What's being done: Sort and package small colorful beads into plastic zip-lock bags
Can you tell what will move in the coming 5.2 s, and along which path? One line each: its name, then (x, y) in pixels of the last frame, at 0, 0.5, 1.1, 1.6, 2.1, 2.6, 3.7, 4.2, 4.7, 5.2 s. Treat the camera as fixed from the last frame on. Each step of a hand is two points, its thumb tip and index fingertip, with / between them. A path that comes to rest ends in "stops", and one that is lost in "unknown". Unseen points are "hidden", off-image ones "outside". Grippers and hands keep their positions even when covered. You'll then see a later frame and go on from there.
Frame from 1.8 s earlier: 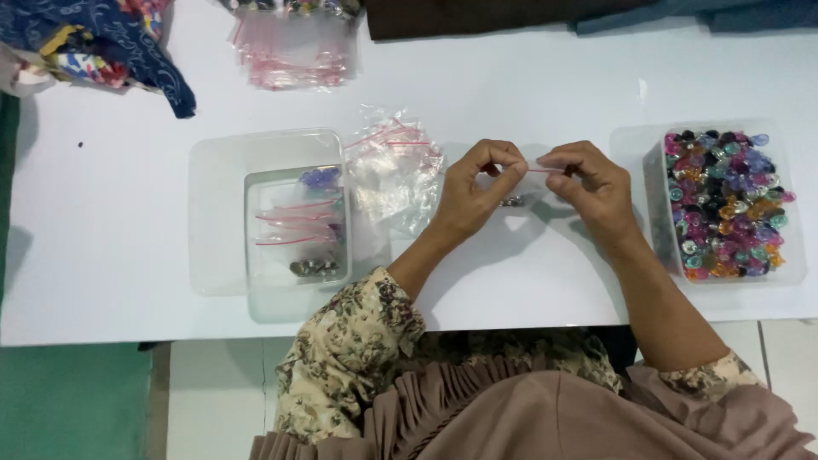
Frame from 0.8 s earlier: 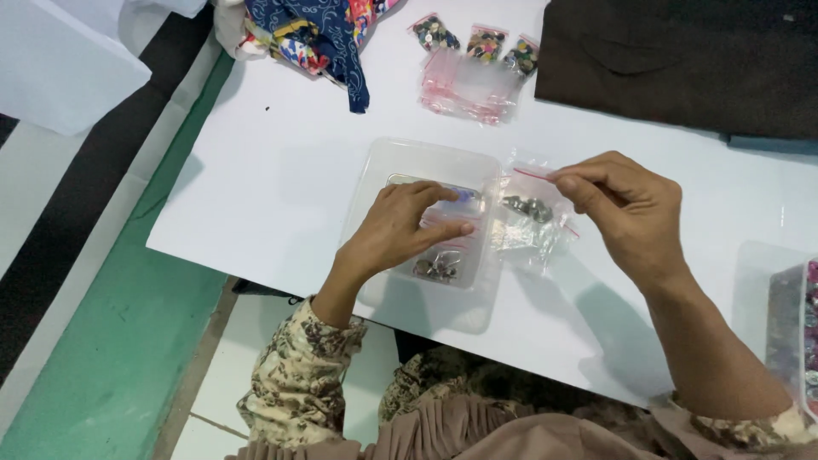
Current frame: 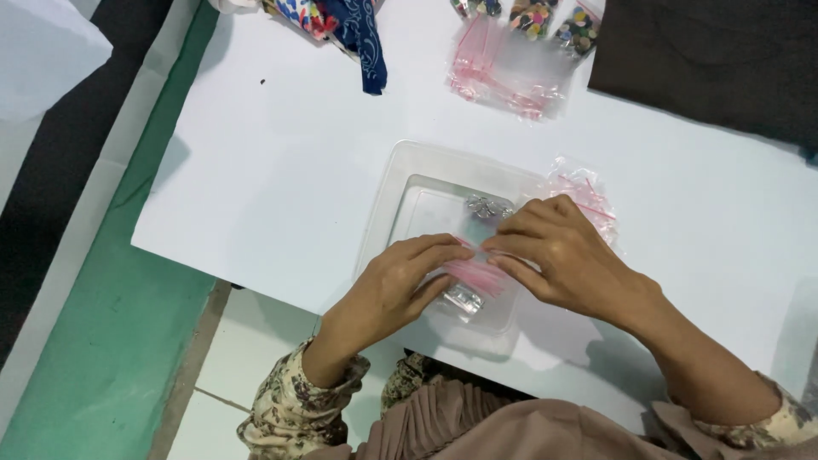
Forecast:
zip bag of silver beads: (487, 215) (486, 209) (477, 232) (484, 238) (481, 231) (480, 242) (480, 255) (480, 242) (490, 211) (490, 211)
bunch of filled zip bags: (470, 275) (462, 279) (465, 283) (463, 294) (458, 297) (466, 302) (471, 290) (465, 295) (469, 293) (481, 271)
left hand: (455, 279)/(473, 253) (417, 295)/(448, 233) (430, 291)/(446, 219) (413, 308)/(456, 306) (451, 286)/(469, 264) (467, 304)/(469, 286) (461, 302)/(456, 279) (437, 319)/(455, 251) (450, 324)/(478, 255) (454, 348)/(501, 291)
right hand: (491, 258)/(490, 252) (488, 282)/(475, 230) (494, 250)/(465, 219) (506, 237)/(471, 219) (515, 221)/(481, 199) (499, 262)/(465, 254) (502, 282)/(477, 248) (495, 299)/(471, 263) (498, 315)/(481, 261) (562, 335)/(551, 273)

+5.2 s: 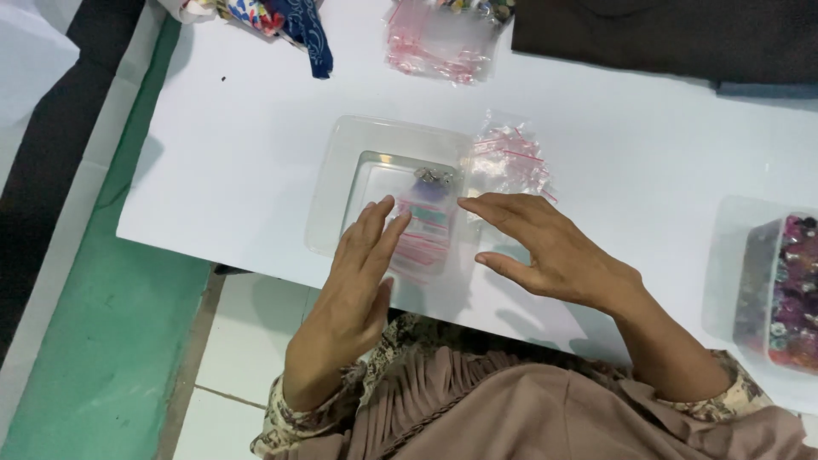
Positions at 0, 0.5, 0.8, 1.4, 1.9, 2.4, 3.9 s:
left hand: (385, 277)/(410, 214) (693, 332)/(721, 314) (797, 286)/outside (798, 266)/outside (774, 260)/(808, 235) (803, 275)/outside outside
right hand: (482, 259)/(464, 204) (705, 321)/(708, 281) outside outside outside outside outside

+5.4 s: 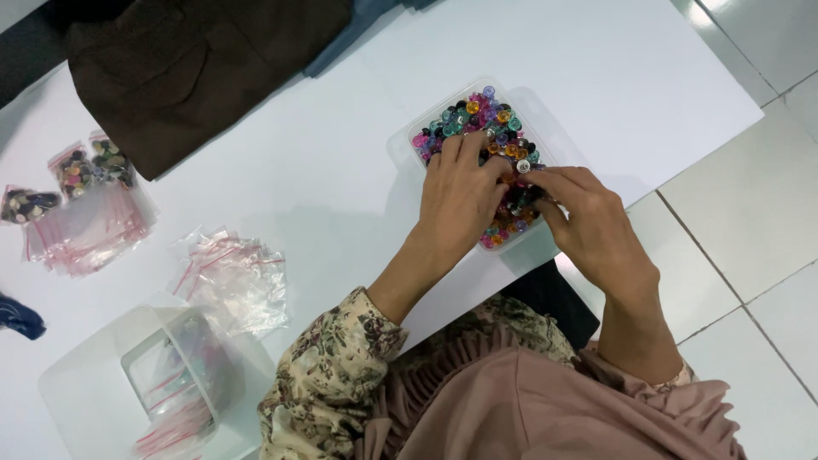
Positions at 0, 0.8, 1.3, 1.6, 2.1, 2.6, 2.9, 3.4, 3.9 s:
orange bead: hidden (414, 201) (352, 218) (353, 221) (358, 218) (340, 225) stops
orange bead: hidden (540, 189) (387, 211) (363, 209) (385, 221) (356, 215) stops
left hand: (501, 187)/(501, 171) (405, 210)/(404, 196) (342, 232)/(335, 224) (343, 233)/(334, 224) (341, 231)/(339, 223) (475, 218)/(479, 208) (490, 215)/(496, 204) (494, 215)/(499, 198) (505, 218)/(504, 205)
right hand: (541, 202)/(524, 176) (550, 199)/(533, 191) (370, 226)/(357, 220) (348, 222)/(335, 216) (365, 232)/(358, 227) (555, 195)/(549, 187) (553, 179)/(551, 175) (551, 185)/(547, 179) (547, 183)/(553, 180)

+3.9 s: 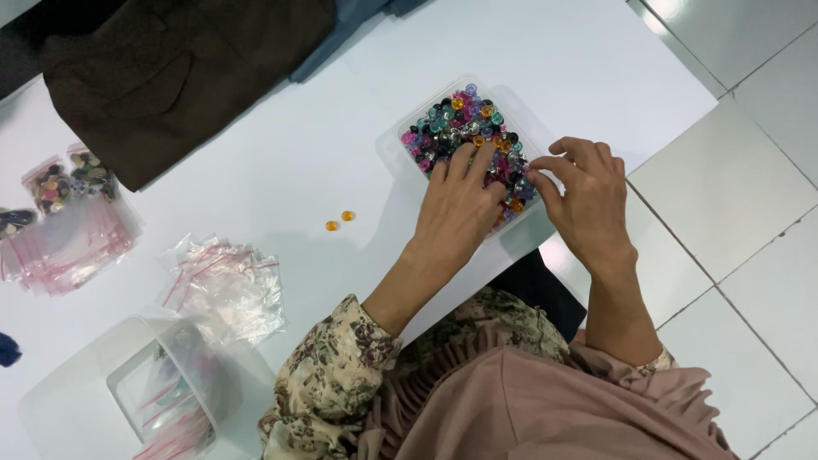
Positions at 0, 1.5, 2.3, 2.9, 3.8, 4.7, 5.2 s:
left hand: (494, 209)/(493, 196) (338, 256)/(337, 247) (477, 222)/(478, 214) (482, 223)/(474, 213) (343, 280)/(330, 280) (426, 246)/(422, 235) (462, 196)/(462, 198)
right hand: (532, 173)/(537, 169) (360, 244)/(354, 237) (518, 217)/(513, 204) (515, 209)/(507, 204) (360, 268)/(343, 269) (461, 255)/(453, 248) (540, 184)/(541, 177)

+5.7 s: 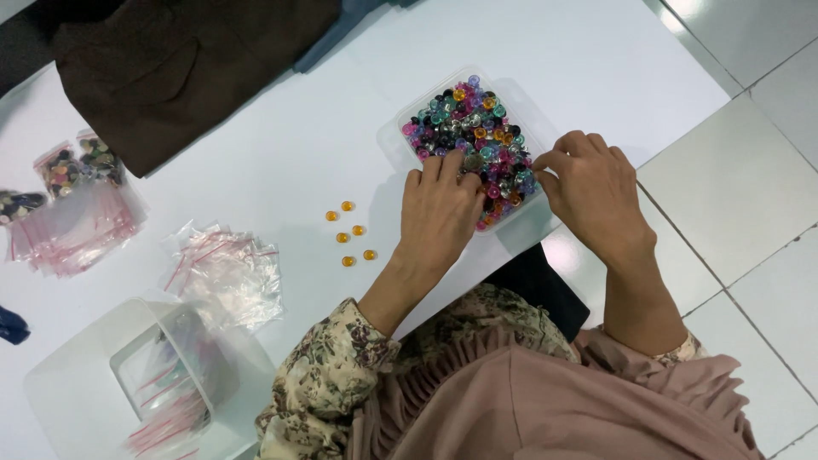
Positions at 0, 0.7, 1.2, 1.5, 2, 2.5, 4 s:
orange bead: hidden (438, 220) (355, 298) (357, 295) (357, 293) (343, 293) (343, 293)
orange bead: (520, 182) (479, 203) (369, 289) (364, 290) (362, 288) hidden (325, 312)
left hand: (477, 197)/(469, 187) (436, 220)/(423, 219) (351, 301)/(342, 303) (354, 298)/(344, 300) (359, 293)/(345, 298) (435, 215)/(428, 210) (323, 206)/(316, 200)
right hand: (541, 176)/(541, 172) (487, 204)/(486, 191) (380, 283)/(372, 278) (376, 284)/(372, 279) (385, 289)/(378, 285) (485, 213)/(480, 206) (479, 205)/(471, 192)

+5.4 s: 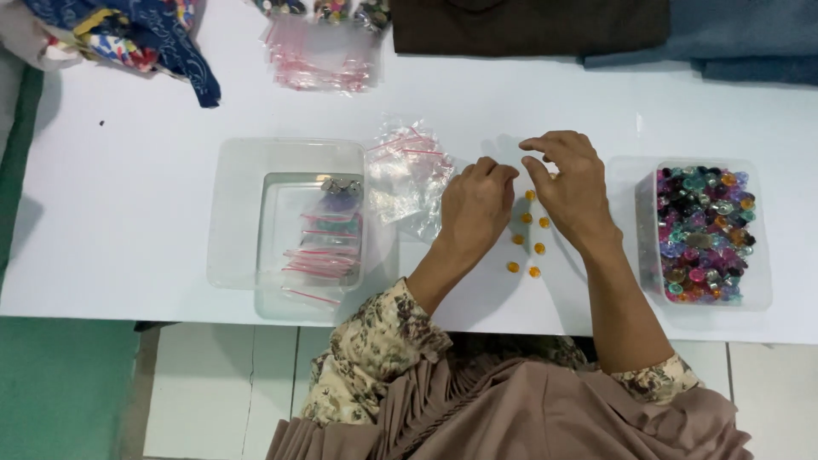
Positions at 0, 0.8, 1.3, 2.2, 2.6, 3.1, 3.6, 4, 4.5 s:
empty clear zip bag with red strip: (412, 172) (398, 169) (521, 163) (545, 154) (544, 157) (543, 164) (543, 163) (535, 149) (533, 156)
left hand: (507, 182)/(511, 177) (430, 232)/(432, 223) (493, 188)/(457, 144) (527, 154)/(524, 153) (528, 161)/(526, 158) (539, 186)/(557, 136) (539, 182)/(545, 137) (529, 170)/(531, 125) (529, 176)/(533, 129)
right hand: (528, 156)/(521, 146) (407, 170)/(417, 173) (534, 156)/(526, 154) (540, 174)/(548, 162) (533, 173)/(542, 167) (538, 180)/(541, 182) (547, 178)/(545, 160) (553, 172)/(554, 158) (538, 186)/(538, 175)

